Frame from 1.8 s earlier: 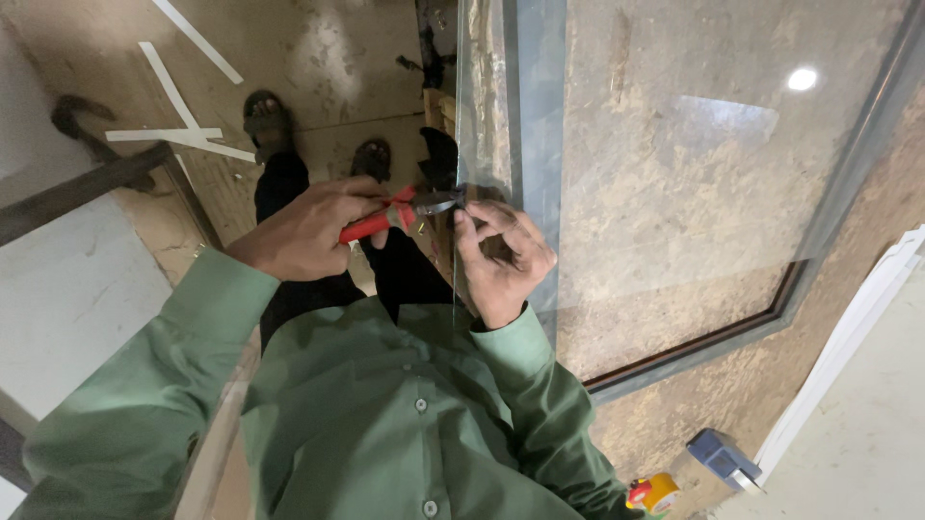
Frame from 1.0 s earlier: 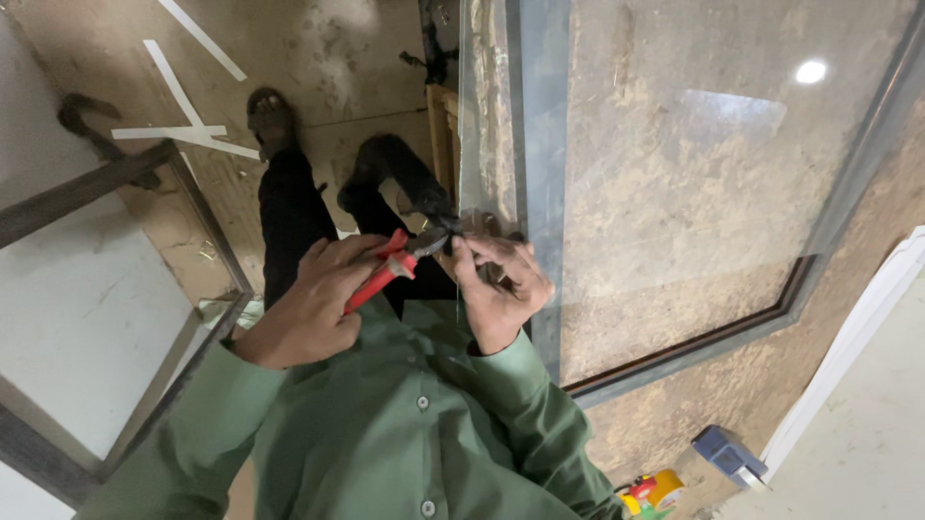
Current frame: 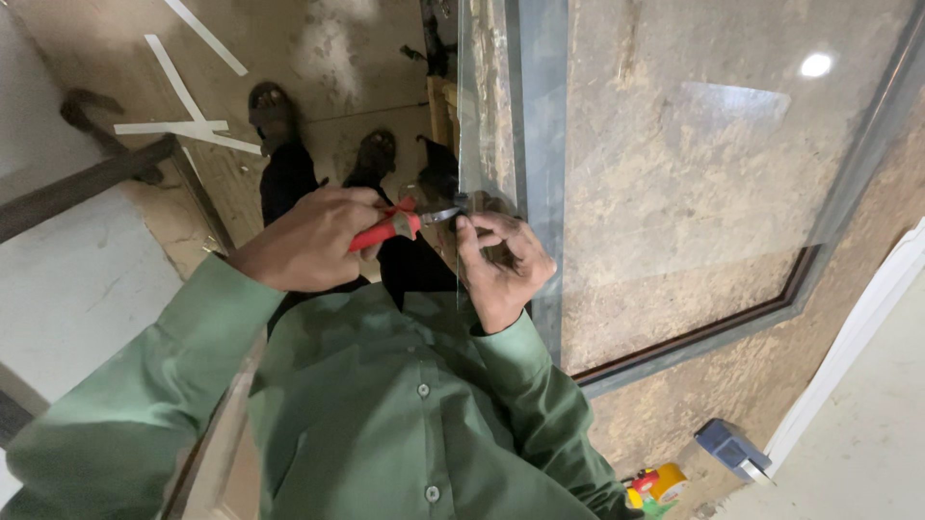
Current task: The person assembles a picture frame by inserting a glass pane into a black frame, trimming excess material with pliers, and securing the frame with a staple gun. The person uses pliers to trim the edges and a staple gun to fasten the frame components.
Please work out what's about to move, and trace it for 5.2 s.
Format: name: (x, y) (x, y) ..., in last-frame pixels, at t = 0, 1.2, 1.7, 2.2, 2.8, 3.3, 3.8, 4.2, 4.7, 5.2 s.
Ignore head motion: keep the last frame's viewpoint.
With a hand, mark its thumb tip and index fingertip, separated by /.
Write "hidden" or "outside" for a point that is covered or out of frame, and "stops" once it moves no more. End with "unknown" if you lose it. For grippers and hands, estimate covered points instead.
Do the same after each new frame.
red-handled pliers: (402, 222) (396, 231) (300, 259) (378, 177) (407, 154) (399, 138) (399, 137) (399, 137) (395, 150) (403, 133)
black cloth rag: (444, 181) (443, 177) (357, 222) (439, 108) (437, 95) (453, 103) (448, 98) stops
left hand: (356, 247)/(372, 241) (358, 263)/(393, 243) (274, 310)/(311, 259) (340, 232)/(383, 177) (370, 212)/(415, 145) (366, 183)/(354, 166) (353, 169)/(358, 167) (348, 175)/(354, 169) (360, 193)/(403, 160) (351, 184)/(400, 147)
right hand: (463, 219)/(477, 213) (452, 229)/(459, 223) (391, 267)/(393, 272) (473, 139)/(484, 138) (477, 128)/(492, 125) (476, 127)/(491, 126) (476, 126)/(489, 123) (475, 125)/(490, 122) (471, 126)/(486, 125) (478, 120)/(492, 123)

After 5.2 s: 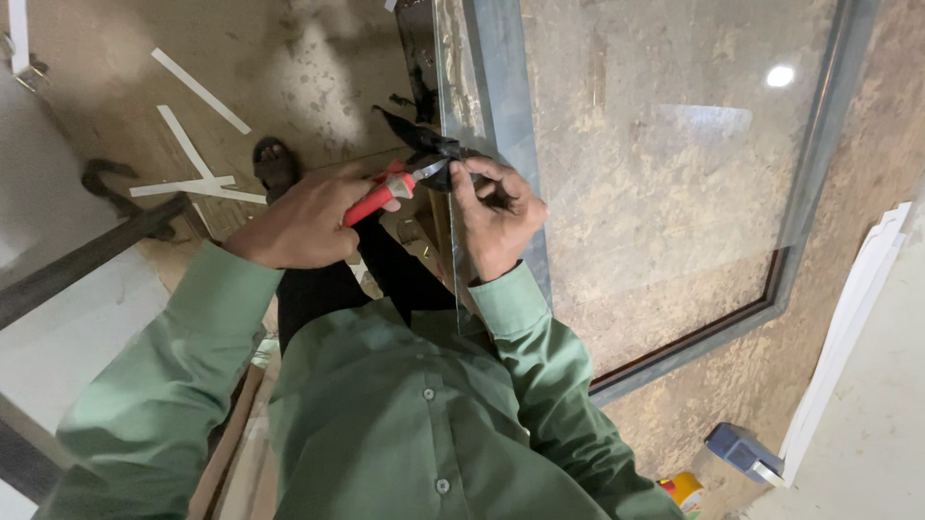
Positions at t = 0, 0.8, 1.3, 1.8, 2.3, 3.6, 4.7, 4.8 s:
red-handled pliers: (396, 185) (392, 179) (394, 178) (373, 204) (395, 197) (397, 188) stops
black cloth rag: (429, 149) (431, 147) (434, 147) (407, 141) (417, 152) (429, 146) stops
left hand: (354, 233)/(394, 197) (349, 208)/(357, 202) (352, 211)/(354, 202) (348, 245)/(382, 210) (357, 246)/(402, 202) (355, 224)/(374, 214) (346, 231)/(377, 194) (339, 234)/(369, 198)
right hand: (460, 169)/(472, 170) (458, 169)/(470, 171) (460, 168)/(471, 166) (430, 188)/(437, 184) (458, 172)/(470, 172) (456, 171)/(469, 172) (456, 165)/(468, 163) (456, 163)/(468, 161)

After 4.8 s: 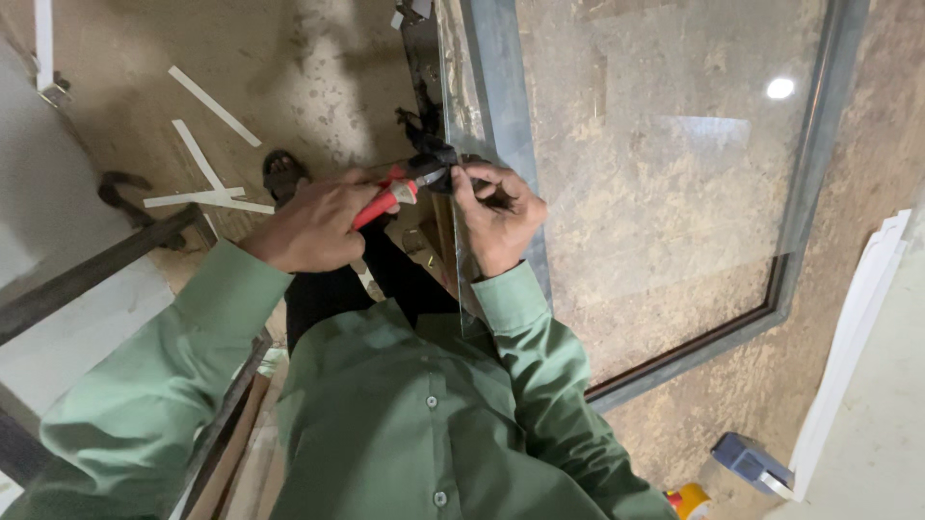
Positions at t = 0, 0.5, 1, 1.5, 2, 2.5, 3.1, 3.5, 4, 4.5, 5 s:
red-handled pliers: (400, 191) (403, 188) (403, 180) (381, 199) (396, 184) (395, 176) (395, 166) stops
black cloth rag: (432, 153) (426, 145) (438, 147) (431, 152) (411, 144) (427, 139) stops
left hand: (348, 240)/(376, 206) (357, 234)/(402, 199) (352, 211)/(369, 207) (348, 233)/(385, 208) (362, 231)/(404, 187) (344, 223)/(401, 187) (358, 194)/(353, 189) (359, 189)/(364, 181) (353, 191)/(366, 183) (357, 193)/(374, 180) (352, 208)/(403, 180)
right hand: (461, 172)/(472, 170) (461, 173)/(472, 171) (463, 171)/(473, 168) (439, 191)/(445, 185) (456, 162)/(467, 160) stops

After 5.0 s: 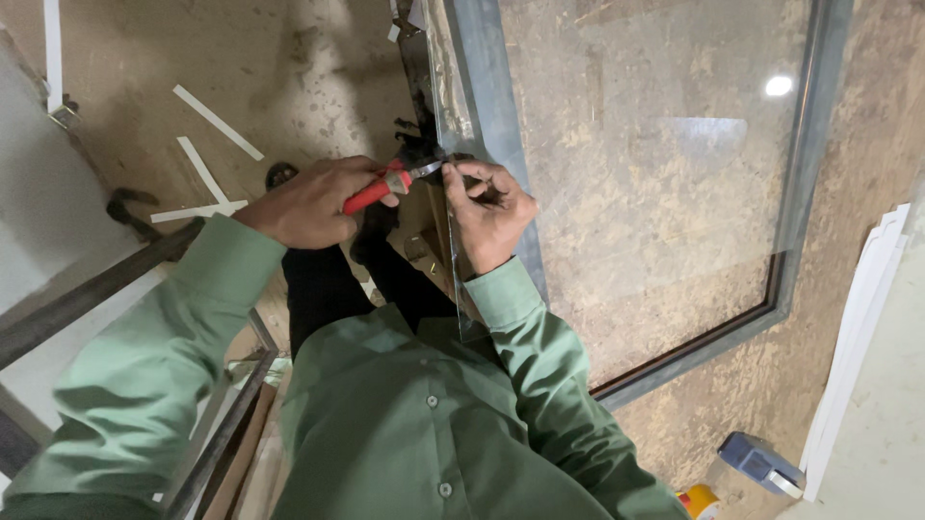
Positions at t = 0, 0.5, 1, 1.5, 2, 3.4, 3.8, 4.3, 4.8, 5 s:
red-handled pliers: (395, 181) (394, 176) (374, 210) (387, 180) (392, 166) (360, 189) (300, 176) (367, 143) stops
black cloth rag: (425, 155) (429, 156) (417, 160) (400, 141) (430, 151) (416, 141) (349, 117) (413, 105) (409, 100) (407, 92)
left hand: (350, 220)/(399, 191) (359, 206)/(360, 201) (344, 241)/(380, 222) (344, 224)/(392, 195) (332, 213)/(388, 182) (328, 219)/(364, 183) (254, 212)/(311, 186) (311, 163)/(375, 146) (322, 178)/(379, 158) (317, 172)/(375, 154)
right hand: (451, 169)/(462, 167) (451, 169)/(461, 166) (429, 187)/(434, 189) (450, 158)/(461, 154) (453, 154)/(463, 149) (420, 178)/(424, 168) (375, 149)/(384, 145) (441, 130)/(453, 133) stops

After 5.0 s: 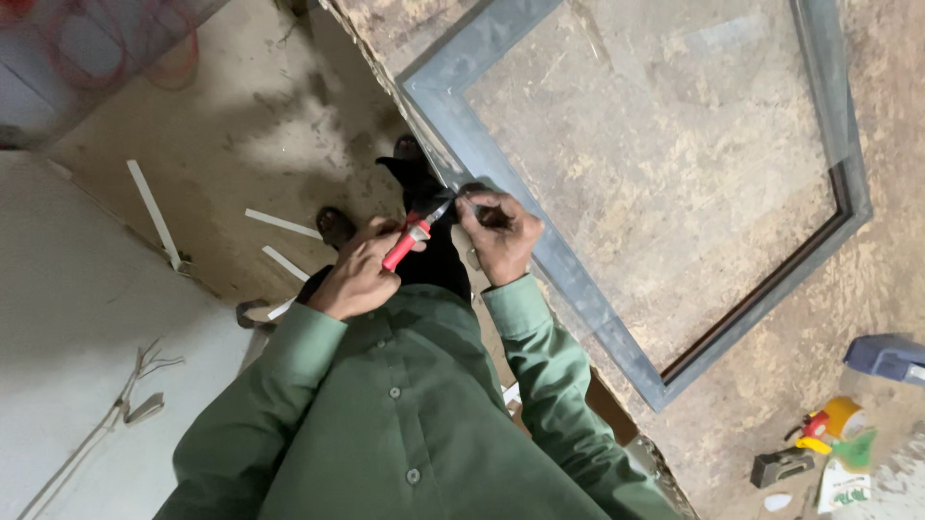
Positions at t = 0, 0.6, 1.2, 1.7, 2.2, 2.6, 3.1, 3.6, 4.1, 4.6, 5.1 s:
red-handled pliers: (415, 231) (418, 226) (412, 225) (367, 264) (409, 216) (411, 212) (408, 210) (367, 247) (403, 201) stops
black cloth rag: (426, 186) (434, 193) (432, 193) (386, 213) (433, 183) (436, 181) (435, 178) (412, 200) (418, 171) (428, 166) (427, 165)
left hand: (384, 274)/(420, 242) (385, 258)/(423, 232) (383, 254)/(414, 231) (339, 300)/(375, 254) (383, 255)/(413, 226) (378, 247)/(407, 231) (383, 238)/(398, 231) (343, 292)/(369, 239) (371, 243)/(409, 214) (378, 230)/(408, 208) (371, 235)/(395, 226)
right hand: (464, 201)/(475, 200) (465, 202)/(475, 200) (458, 206)/(468, 202) (422, 226)/(429, 221) (457, 186)/(467, 183) (458, 187)/(468, 184) (457, 187)/(465, 183) (426, 207)/(433, 201) (451, 165)/(461, 162) stops

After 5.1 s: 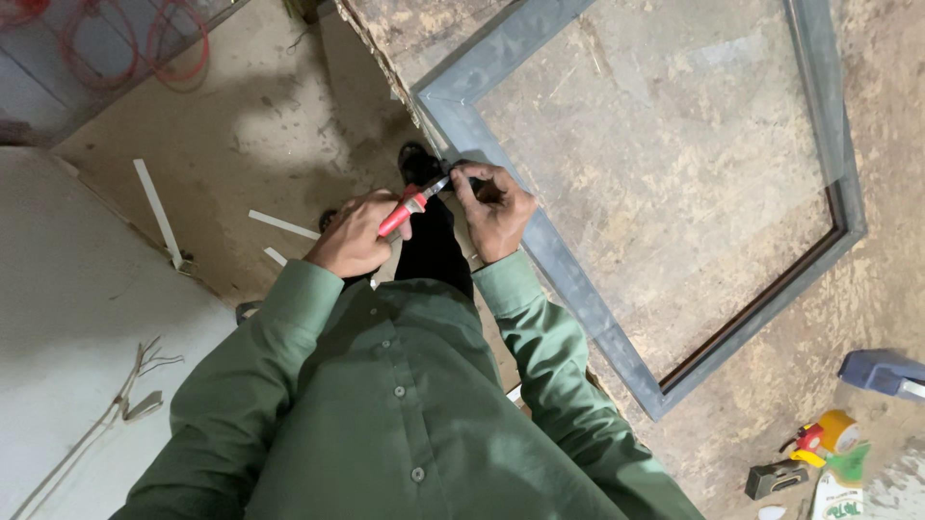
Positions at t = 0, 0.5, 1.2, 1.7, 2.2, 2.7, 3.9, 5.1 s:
red-handled pliers: (412, 204) (367, 238) (412, 195) (409, 191) (384, 220) (401, 195) (407, 181) (407, 177)
black cloth rag: (435, 172) (396, 196) (430, 163) (413, 160) (417, 166) (407, 156) (412, 146) (415, 146)
left hand: (378, 239)/(402, 230) (342, 274)/(373, 232) (386, 233)/(416, 201) (392, 217)/(399, 210) (360, 252)/(393, 227) (370, 237)/(406, 199) (376, 221)/(398, 211) (371, 215)/(399, 203)
right hand: (457, 172)/(467, 170) (421, 201)/(428, 195) (455, 166)/(465, 163) (453, 171)/(465, 166) (431, 197)/(438, 190) (449, 156)/(459, 151) stops

